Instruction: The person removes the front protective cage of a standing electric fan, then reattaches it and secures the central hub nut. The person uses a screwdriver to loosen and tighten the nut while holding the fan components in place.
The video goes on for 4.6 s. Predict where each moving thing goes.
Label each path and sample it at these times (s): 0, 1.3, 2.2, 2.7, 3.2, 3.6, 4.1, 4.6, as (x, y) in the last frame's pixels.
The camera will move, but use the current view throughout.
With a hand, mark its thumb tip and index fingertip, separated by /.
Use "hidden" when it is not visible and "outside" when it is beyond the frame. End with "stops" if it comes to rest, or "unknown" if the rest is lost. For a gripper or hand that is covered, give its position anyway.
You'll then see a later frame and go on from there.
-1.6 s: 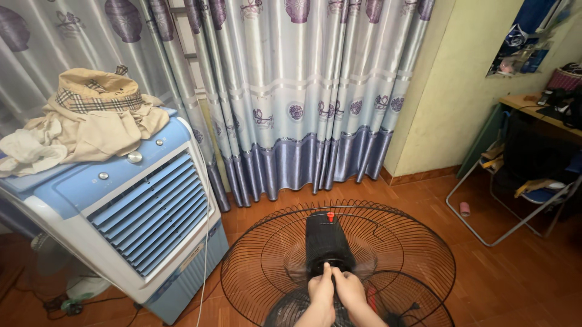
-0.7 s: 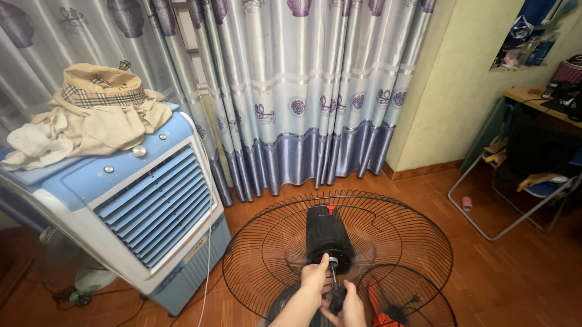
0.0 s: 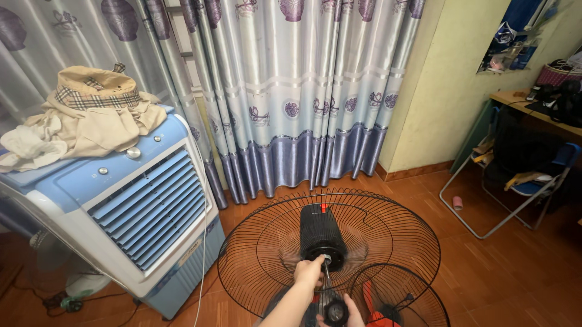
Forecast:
black plastic hub nut: (336, 312) (327, 262) stops
left hand: (321, 257)/(320, 269) (328, 272)/(322, 284) (326, 256)/(329, 267) (329, 256)/(331, 266) (327, 254)/(329, 264) stops
right hand: (345, 291)/(327, 298) (341, 251)/(330, 266) (336, 255)/(329, 273) (363, 219)/(382, 191) (372, 194)/(360, 181) (364, 200)/(352, 183) (344, 187)/(347, 199) (323, 185)/(329, 190)

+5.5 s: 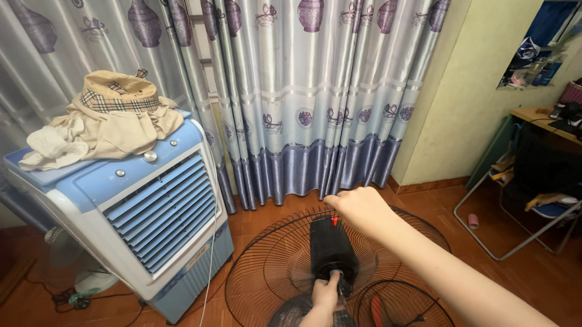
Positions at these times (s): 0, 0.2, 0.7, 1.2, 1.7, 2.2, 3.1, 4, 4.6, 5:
left hand: (337, 271)/(332, 284) (336, 268)/(333, 283) (334, 267)/(339, 282) (332, 267)/(336, 278) (330, 268)/(336, 279) (326, 260)/(325, 283) (328, 271)/(329, 281) (327, 268)/(325, 268) (329, 270)/(324, 270) (331, 272)/(326, 269)
right hand: (343, 209)/(330, 199) (358, 203)/(341, 193) (361, 213)/(354, 193) (370, 246)/(374, 224) (338, 279)/(336, 290) (339, 272)/(336, 283) (346, 266)/(341, 291) (357, 270)/(336, 288) (348, 269)/(328, 287) (356, 271)/(336, 295)

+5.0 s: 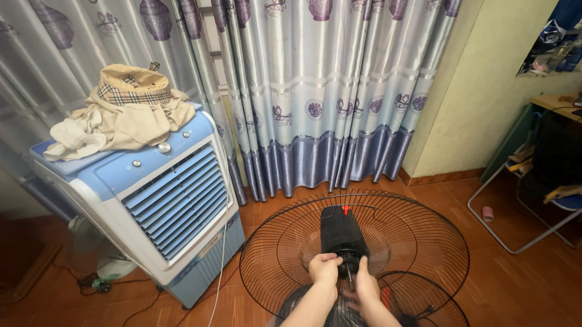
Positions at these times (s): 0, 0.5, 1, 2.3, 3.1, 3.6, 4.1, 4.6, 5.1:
left hand: (340, 258)/(335, 255) (337, 255)/(338, 250) (338, 260)/(335, 252) (332, 263)/(334, 256) (333, 266)/(334, 262) (353, 279)/(353, 289) (358, 277)/(359, 284) (356, 284)/(355, 292) (357, 279)/(352, 290)
right hand: (366, 257)/(345, 280) (358, 261)/(334, 272) (352, 255)/(345, 273) (359, 256)/(333, 267) (361, 261)/(338, 265) (353, 260)/(360, 273) (359, 264)/(342, 272) (349, 258)/(351, 279) (359, 261)/(332, 270)

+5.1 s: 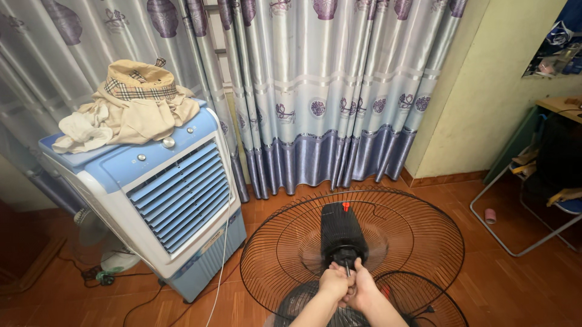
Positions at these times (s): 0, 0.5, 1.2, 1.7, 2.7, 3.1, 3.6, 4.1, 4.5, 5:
right hand: (359, 258)/(332, 267) (351, 260)/(353, 279) (362, 264)/(341, 266) (345, 254)/(349, 280) (347, 260)/(349, 280) (358, 263)/(334, 265) (363, 258)/(347, 272) (358, 254)/(344, 274) (359, 268)/(332, 270) (361, 254)/(346, 273)

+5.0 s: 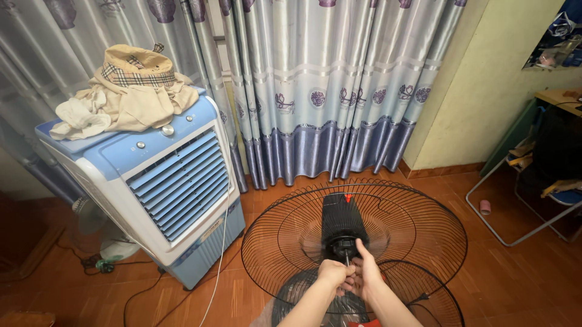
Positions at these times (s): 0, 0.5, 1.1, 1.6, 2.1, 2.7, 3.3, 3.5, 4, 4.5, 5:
right hand: (360, 241)/(345, 260) (359, 249)/(335, 259) (358, 239)/(338, 260) (357, 252)/(332, 256) (357, 243)/(341, 263) (357, 256)/(333, 258) (356, 242)/(336, 256) (360, 244)/(338, 254) (348, 246)/(346, 265) (358, 243)/(326, 251) (360, 246)/(333, 259)

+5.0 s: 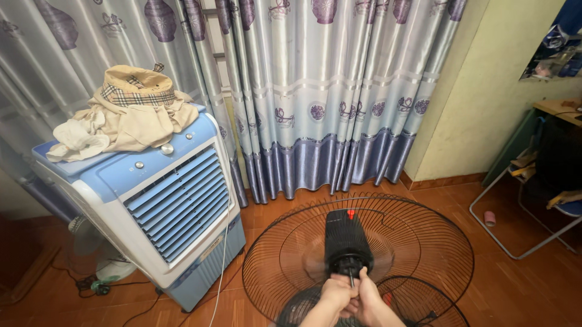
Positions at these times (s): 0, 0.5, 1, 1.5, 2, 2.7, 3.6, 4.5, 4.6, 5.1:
black plastic hub nut: (348, 266) (349, 266) (349, 266) (348, 266) (347, 268) (350, 269) (350, 273) (361, 291) stops
left hand: (358, 288)/(357, 296) (355, 290)/(357, 291) (359, 288)/(358, 295) (358, 289)/(357, 295) (355, 289)/(355, 294) (359, 288)/(358, 294) (340, 268)/(340, 280) (333, 273)/(342, 283) (340, 271)/(350, 281) (347, 281)/(352, 278)
right hand: (365, 267)/(338, 281) (359, 261)/(344, 282) (365, 265)/(340, 276) (364, 267)/(337, 279) (360, 262)/(356, 281) (362, 276)/(340, 278) (355, 268)/(350, 283) (356, 310)/(377, 280) (358, 309)/(374, 277) (357, 316)/(374, 275)

